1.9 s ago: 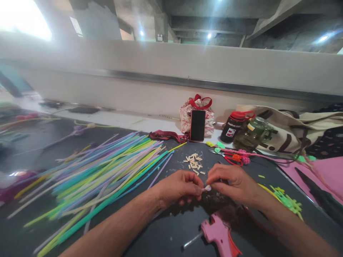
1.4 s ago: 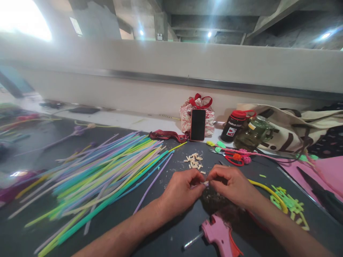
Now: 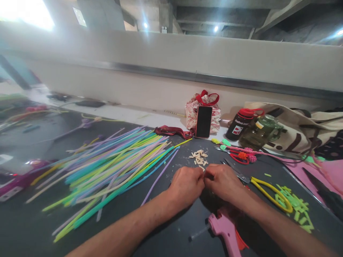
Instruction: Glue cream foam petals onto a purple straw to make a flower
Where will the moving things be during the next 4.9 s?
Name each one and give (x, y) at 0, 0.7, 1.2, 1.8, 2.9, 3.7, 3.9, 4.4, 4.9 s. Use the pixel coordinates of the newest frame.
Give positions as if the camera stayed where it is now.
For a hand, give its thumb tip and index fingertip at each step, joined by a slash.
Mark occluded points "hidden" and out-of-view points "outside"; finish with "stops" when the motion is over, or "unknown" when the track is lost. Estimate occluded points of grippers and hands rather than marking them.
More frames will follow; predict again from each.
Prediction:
purple straw with cream flower tip: hidden (188, 195) (188, 196) (212, 182) (210, 182) (175, 211) (175, 212) (175, 214) (178, 215)
left hand: (199, 180)/(200, 187) (214, 178)/(207, 178) (215, 178)/(208, 179) (213, 184)/(210, 183) (211, 183)/(207, 185) (215, 180)/(208, 183) (214, 182)/(209, 183) (213, 189)/(211, 188) (215, 189)/(210, 190)
right hand: (208, 178)/(205, 184) (213, 180)/(207, 173) (215, 180)/(211, 182) (216, 184)/(213, 185) (216, 182)/(210, 188) (216, 183)/(212, 184) (216, 183)/(212, 183) (219, 185)/(215, 188) (219, 187)/(217, 192)

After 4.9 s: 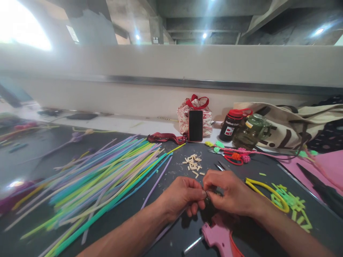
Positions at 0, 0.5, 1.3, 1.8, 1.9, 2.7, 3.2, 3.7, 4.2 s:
purple straw with cream flower tip: (168, 228) (179, 203) (193, 202) (180, 208) (181, 207) (173, 212) (174, 215) (176, 215) (178, 216)
small cream foam petal: (202, 173) (202, 173) (202, 173) (202, 173) (201, 174) (197, 176) (195, 180) (198, 180) (200, 183)
left hand: (206, 196)/(202, 197) (198, 177)/(193, 177) (197, 172)/(193, 177) (190, 172)/(188, 175) (190, 172)/(187, 174) (195, 184)/(192, 179) (199, 180)/(195, 185) (200, 177)/(197, 182) (202, 182)/(197, 188)
right hand: (211, 192)/(208, 198) (207, 181)/(204, 179) (191, 198)/(195, 207) (210, 172)/(206, 174) (206, 173)/(202, 174) (202, 175)/(203, 180) (201, 180)/(199, 180) (201, 181)/(203, 183) (202, 183)/(204, 186)

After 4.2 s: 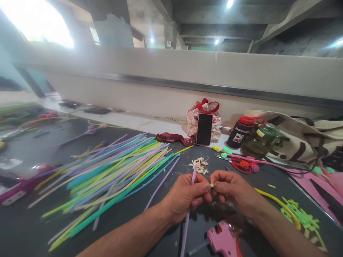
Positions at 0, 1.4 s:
purple straw with cream flower tip: (188, 216) (172, 226)
left hand: (213, 185)/(207, 190) (205, 190)/(205, 189)
right hand: (212, 186)/(213, 189) (220, 196)/(220, 201)

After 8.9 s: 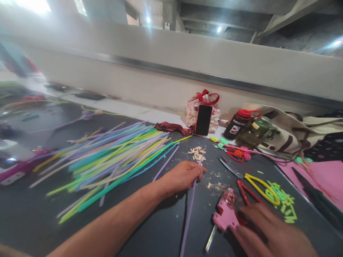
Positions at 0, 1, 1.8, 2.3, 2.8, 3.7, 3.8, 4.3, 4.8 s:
purple straw with cream flower tip: (191, 205) (192, 195) (182, 203) (181, 207) (180, 207) (180, 207) (180, 207) (179, 206) (209, 171)
small cream foam petal: (205, 170) (220, 171) (219, 172) (217, 174) (215, 174) (213, 175) (214, 175) (214, 173) (213, 166)
left hand: (205, 170)/(207, 179) (214, 175)/(214, 182) (210, 179)/(219, 191) (211, 183)/(219, 195) (208, 183)/(220, 197) (209, 183)/(220, 197) (210, 183)/(220, 196) (210, 179)/(219, 193) (211, 169)/(212, 185)

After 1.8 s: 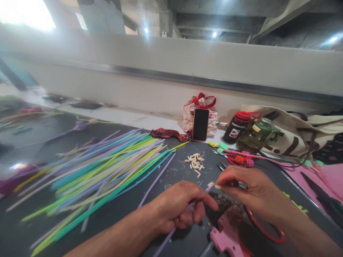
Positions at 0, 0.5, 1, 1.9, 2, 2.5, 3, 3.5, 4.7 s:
purple straw with cream flower tip: (175, 228) (173, 233) (172, 234) (171, 234) (171, 234) (171, 233) (206, 185) stops
small cream foam petal: (218, 186) (215, 190) (212, 190) (210, 191) (211, 191) (211, 189) (211, 179) (212, 182) (212, 182)
left hand: (207, 196)/(218, 211) (208, 200)/(219, 216) (205, 201)/(220, 219) (206, 201)/(220, 220) (207, 201)/(220, 219) (207, 195)/(218, 214) (208, 184)/(210, 204) (208, 186)/(203, 213) (206, 189)/(202, 217)
right hand: (223, 187)/(220, 190) (222, 189)/(216, 190) (223, 193)/(212, 193) (222, 193)/(211, 195) (221, 193)/(212, 195) (221, 191)/(212, 190) (212, 185)/(208, 175) (209, 191)/(207, 180) (207, 187)/(207, 185)

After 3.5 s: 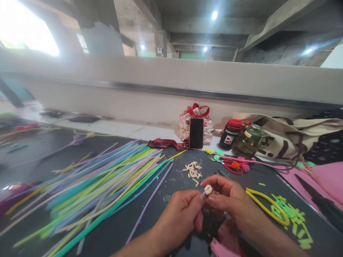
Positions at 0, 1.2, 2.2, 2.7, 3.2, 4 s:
purple straw with cream flower tip: (204, 194) (205, 195) (205, 195) (204, 195) (182, 217) (183, 225)
small cream foam petal: (208, 189) (208, 190) (209, 190) (208, 190) (202, 179) (205, 189)
left hand: (205, 194)/(202, 222) (204, 197)/(201, 227) (206, 198)/(206, 208) (205, 198)/(204, 209) (198, 190)/(203, 197) (202, 199)/(207, 208)
right hand: (206, 198)/(204, 188) (205, 195)/(204, 193) (204, 196)/(207, 197) (202, 197)/(205, 194) (207, 188)/(204, 185) (209, 190)/(205, 193)

